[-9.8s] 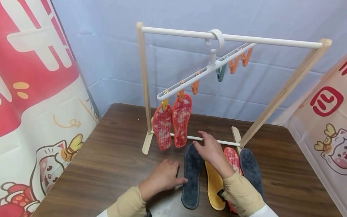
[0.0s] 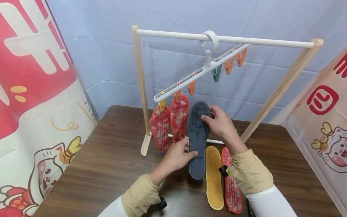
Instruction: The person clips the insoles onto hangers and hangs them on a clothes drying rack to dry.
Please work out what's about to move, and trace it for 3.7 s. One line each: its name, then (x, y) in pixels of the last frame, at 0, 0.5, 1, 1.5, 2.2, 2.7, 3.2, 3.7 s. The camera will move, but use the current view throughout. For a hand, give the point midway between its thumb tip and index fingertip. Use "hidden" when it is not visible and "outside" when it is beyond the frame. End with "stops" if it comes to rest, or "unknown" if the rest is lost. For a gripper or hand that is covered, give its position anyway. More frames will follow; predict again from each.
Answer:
dark gray insole: (198, 139) (198, 138) (199, 136) (199, 134) (199, 131) stops
left hand: (198, 151) (198, 150) (200, 147) (202, 143) (202, 141) stops
right hand: (207, 113) (207, 111) (207, 109) (207, 108) (207, 103) (205, 92) (199, 86) (195, 84)

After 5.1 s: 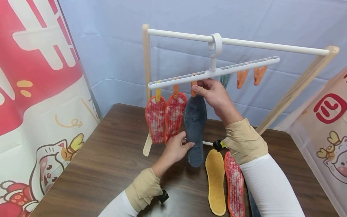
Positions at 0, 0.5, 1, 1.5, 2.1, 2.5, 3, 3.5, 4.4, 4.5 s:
dark gray insole: (195, 129) (196, 124) (195, 124) (193, 123) (196, 119) (196, 120) (195, 120) (193, 118) stops
left hand: (197, 142) (200, 135) (197, 137) (192, 138) (194, 136) (192, 141) (193, 148) (192, 151) (200, 160) (200, 161)
right hand: (197, 84) (196, 83) (197, 83) (197, 84) (198, 85) (198, 85) (200, 89) (203, 97) (209, 117) (210, 120)

